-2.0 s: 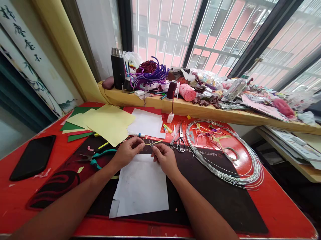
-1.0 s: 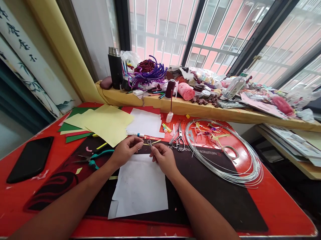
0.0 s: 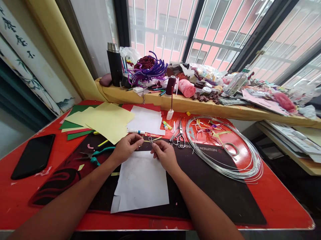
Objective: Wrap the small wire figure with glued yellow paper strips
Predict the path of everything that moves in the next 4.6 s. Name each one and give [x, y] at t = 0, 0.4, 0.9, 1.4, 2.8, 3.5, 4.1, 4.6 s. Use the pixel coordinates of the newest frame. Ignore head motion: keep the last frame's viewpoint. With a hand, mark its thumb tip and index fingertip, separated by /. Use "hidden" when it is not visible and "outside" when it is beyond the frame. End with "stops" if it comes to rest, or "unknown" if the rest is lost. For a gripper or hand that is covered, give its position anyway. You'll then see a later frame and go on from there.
left hand: [145, 140]/[142, 142] [144, 138]/[142, 140] [144, 138]/[144, 138] [144, 139]/[143, 142] [141, 133]/[137, 143] [142, 135]/[141, 141] stops

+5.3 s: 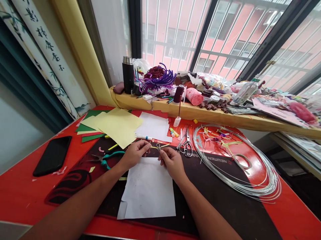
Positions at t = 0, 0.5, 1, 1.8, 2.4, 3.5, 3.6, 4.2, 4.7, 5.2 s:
left hand: [152, 144]/[150, 150] [152, 143]/[149, 148] [153, 145]/[150, 150] [151, 143]/[149, 147] [152, 145]/[149, 149] [153, 144]/[148, 150] [153, 144]/[150, 149] [157, 150]/[153, 151] [156, 147]/[155, 146] [152, 142]/[151, 141]

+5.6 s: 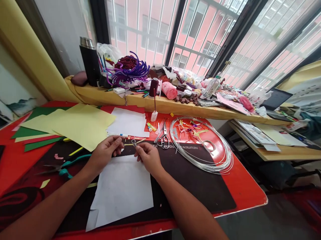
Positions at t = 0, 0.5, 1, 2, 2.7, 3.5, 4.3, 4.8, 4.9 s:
left hand: [123, 138]/[124, 139] [124, 138]/[125, 143] [126, 141]/[122, 151] [128, 143]/[124, 151] [126, 143]/[124, 146] [131, 148]/[129, 146] stops

